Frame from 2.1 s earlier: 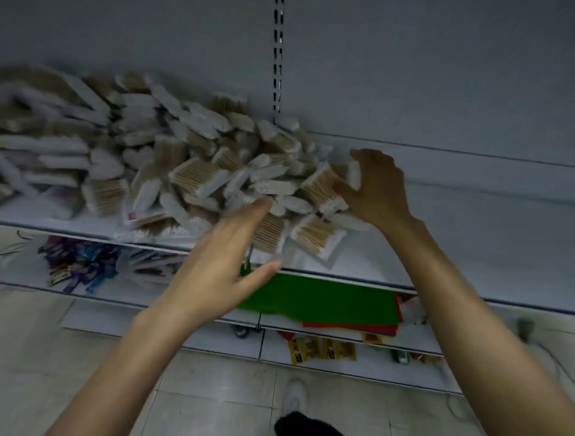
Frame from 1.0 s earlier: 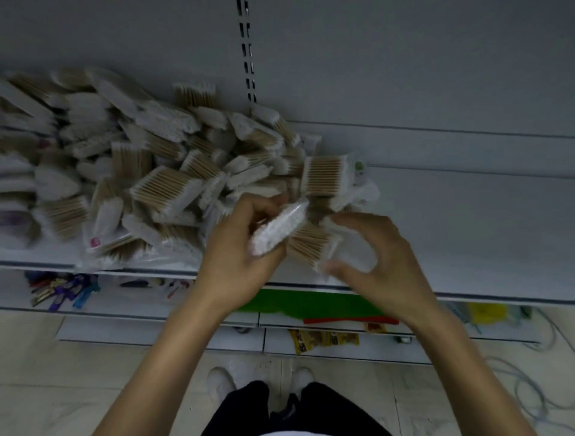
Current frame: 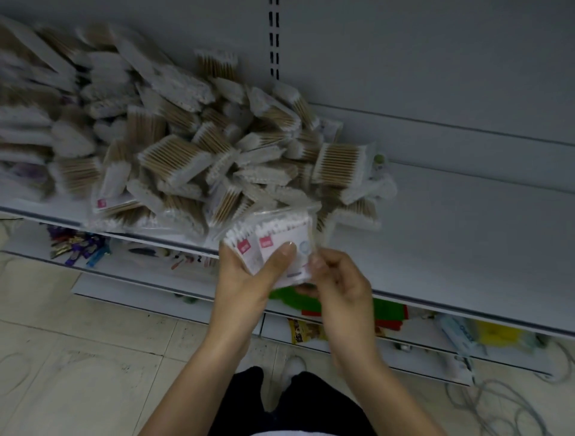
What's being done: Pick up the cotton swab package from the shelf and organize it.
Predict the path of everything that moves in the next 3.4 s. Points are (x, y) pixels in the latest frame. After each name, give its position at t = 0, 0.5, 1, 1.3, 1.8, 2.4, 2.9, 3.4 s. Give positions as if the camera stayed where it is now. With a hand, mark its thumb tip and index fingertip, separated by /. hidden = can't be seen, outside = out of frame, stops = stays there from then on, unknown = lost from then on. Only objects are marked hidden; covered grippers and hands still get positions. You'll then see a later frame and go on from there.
bunch of cotton swab packs: (252, 249) (239, 267) (257, 258) (250, 232) (116, 180) outside outside outside
cotton swab pack: hidden (305, 235) (336, 237) (254, 238) hidden hidden hidden hidden
cotton swab pack: hidden hidden hidden hidden hidden (97, 67) (106, 83) hidden
left hand: (292, 241)/(264, 223) (231, 268)/(239, 235) (278, 248)/(258, 229) (203, 214)/(264, 205) (133, 177)/(144, 160) outside/(42, 114) outside outside
right hand: (314, 254)/(304, 256) (312, 250)/(313, 233) (352, 221)/(328, 225) (239, 238)/(247, 206) (208, 117)/(212, 95) (75, 67)/(117, 90) (91, 88)/(104, 72) (65, 22)/(115, 35)

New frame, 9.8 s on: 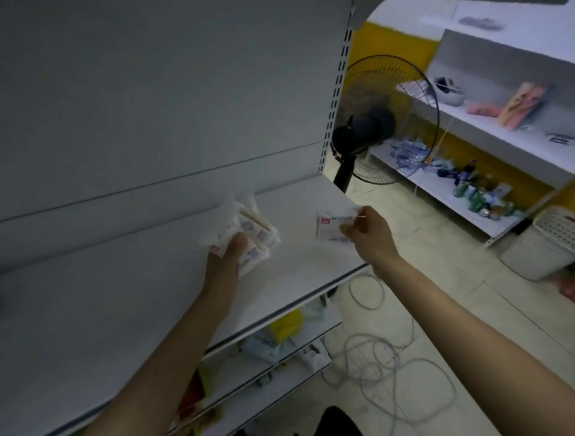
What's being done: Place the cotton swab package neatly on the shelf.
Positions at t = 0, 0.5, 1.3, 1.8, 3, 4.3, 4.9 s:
bunch of cotton swab packs: (241, 236) (295, 207) (288, 227) (277, 234) (282, 234) (276, 241) (286, 233)
cotton swab pack: (336, 227) (331, 157) (338, 145) (338, 145) (338, 145) (338, 145) hidden
cotton swab pack: hidden hidden (317, 208) (311, 205) (317, 170) (315, 159) (315, 159)
cotton swab pack: hidden hidden hidden (305, 223) (311, 227) (313, 181) (315, 176)
left hand: (248, 230)/(245, 224) (300, 201)/(286, 198) (267, 222)/(279, 206) (253, 229)/(278, 211) (260, 232)/(287, 215) (259, 244)/(272, 231) (279, 228)/(284, 218)
right hand: (344, 227)/(348, 216) (316, 170)/(314, 164) (318, 164)/(323, 160) (309, 198)/(308, 204) (323, 175)/(331, 169) (319, 181)/(323, 175) (313, 186)/(314, 172)

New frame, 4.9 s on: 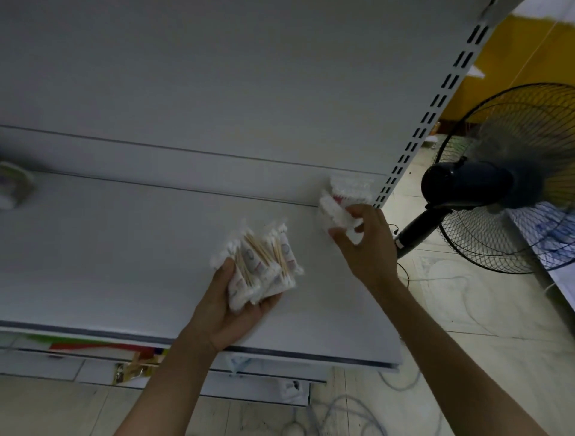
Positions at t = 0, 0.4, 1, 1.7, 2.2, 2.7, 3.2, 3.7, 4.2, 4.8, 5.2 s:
bunch of cotton swab packs: (259, 264) (255, 265) (256, 265) (268, 276) (264, 274) (264, 269) (259, 273) (269, 271) (257, 285) (298, 290) (345, 270)
cotton swab pack: hidden hidden hidden (312, 236) (349, 231) (351, 224) (351, 224) hidden hidden hidden hidden
cotton swab pack: hidden hidden hidden (292, 285) (286, 277) (292, 266) (349, 246) (350, 241) (350, 229) hidden hidden
cotton swab pack: hidden hidden hidden hidden hidden hidden (274, 263) (288, 260) (343, 263) (357, 247) (357, 247)
left hand: (249, 256)/(272, 246) (241, 258)/(270, 248) (241, 258)/(270, 249) (247, 270)/(273, 250) (248, 274)/(275, 263) (255, 265)/(275, 247) (251, 284)/(267, 257) (259, 276)/(276, 248) (272, 291)/(280, 270) (303, 283)/(305, 281) (333, 283)/(306, 236)
right hand: (333, 226)/(345, 210) (357, 216)/(371, 200) (358, 217)/(370, 207) (317, 249)/(322, 252) (350, 236)/(361, 234) (326, 258)/(331, 254) (356, 251)/(367, 247) (358, 249)/(385, 240) (350, 271)/(362, 271) (355, 280)/(364, 267) (351, 276)/(362, 274)

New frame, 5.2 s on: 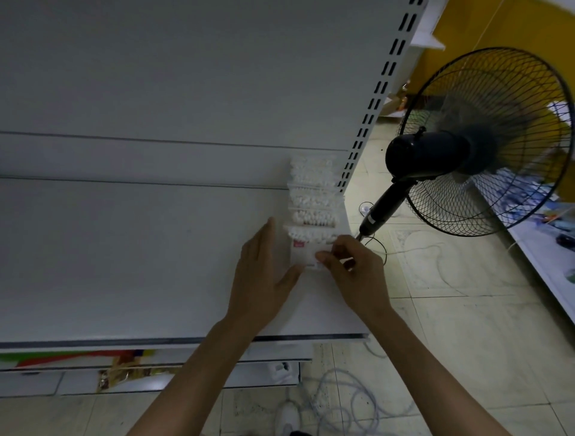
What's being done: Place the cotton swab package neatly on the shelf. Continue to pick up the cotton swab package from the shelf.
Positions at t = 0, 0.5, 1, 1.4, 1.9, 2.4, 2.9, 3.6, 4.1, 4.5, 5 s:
left hand: (301, 263)/(270, 218) (293, 265)/(288, 239) (262, 257)/(230, 208) (13, 333)/outside outside outside outside outside outside outside unknown
right hand: (318, 254)/(328, 251) (320, 257)/(331, 244) (311, 264)/(335, 225) (129, 275)/(157, 221) outside outside outside outside outside outside outside

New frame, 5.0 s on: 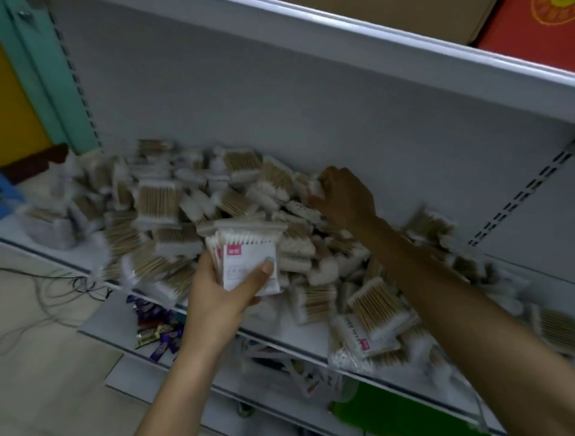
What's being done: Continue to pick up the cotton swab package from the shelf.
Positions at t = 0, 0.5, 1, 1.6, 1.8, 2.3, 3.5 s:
bunch of cotton swab packs: (248, 259) (274, 250) (316, 268) (234, 264) (220, 267) (267, 265) (392, 291)
cotton swab pack: (312, 187) (347, 210) (329, 270) hidden hidden hidden hidden
cotton swab pack: hidden hidden (323, 195) (314, 189) (318, 185) (360, 221) hidden
left hand: (266, 267)/(248, 240) (283, 252)/(274, 232) (338, 265)/(314, 236) (248, 268)/(246, 243) (239, 277)/(239, 240) (284, 260)/(279, 231) (387, 278)/(406, 271)
right hand: (306, 193)/(320, 183) (366, 207)/(363, 200) (311, 253)/(310, 231) (310, 191)/(325, 180) (329, 180)/(337, 191) (373, 226)/(372, 213) (383, 290)/(397, 229)

